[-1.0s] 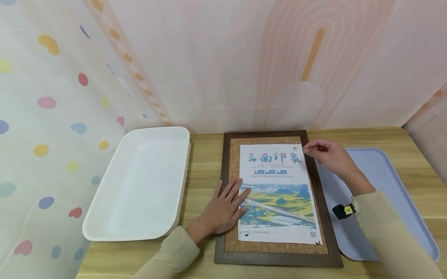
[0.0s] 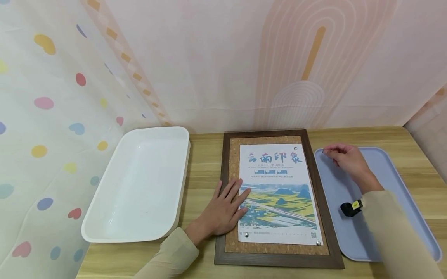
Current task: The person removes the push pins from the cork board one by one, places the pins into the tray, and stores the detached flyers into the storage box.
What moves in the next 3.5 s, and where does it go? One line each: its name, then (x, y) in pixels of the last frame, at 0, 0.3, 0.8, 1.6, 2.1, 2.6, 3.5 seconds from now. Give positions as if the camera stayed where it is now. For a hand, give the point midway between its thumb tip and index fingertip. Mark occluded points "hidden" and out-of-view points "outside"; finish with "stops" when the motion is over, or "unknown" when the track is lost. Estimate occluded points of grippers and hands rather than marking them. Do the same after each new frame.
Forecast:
left hand: (238, 197) (238, 197) (237, 191) (234, 173) (235, 170) unknown
right hand: (313, 151) (313, 152) (312, 153) (312, 153) (311, 153) (312, 152) (287, 146)

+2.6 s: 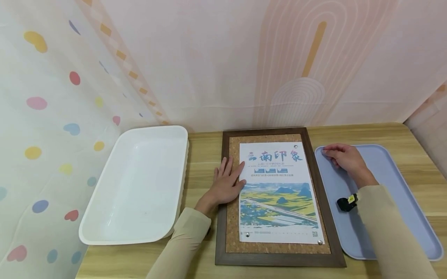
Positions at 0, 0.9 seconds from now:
right hand: (312, 150) (288, 145)

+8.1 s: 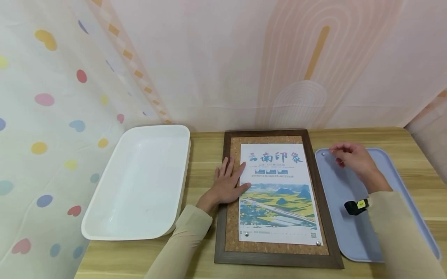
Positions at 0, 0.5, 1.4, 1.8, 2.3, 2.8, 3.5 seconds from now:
right hand: (319, 150) (318, 154) (317, 155) (316, 155) (317, 154) (314, 153) (291, 164)

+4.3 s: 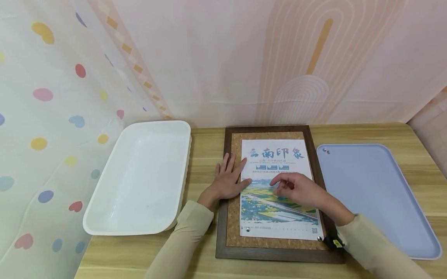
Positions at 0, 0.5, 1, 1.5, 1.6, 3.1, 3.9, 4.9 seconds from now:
right hand: (262, 190) (246, 205) (237, 217) (235, 225) (235, 226) (238, 229) stops

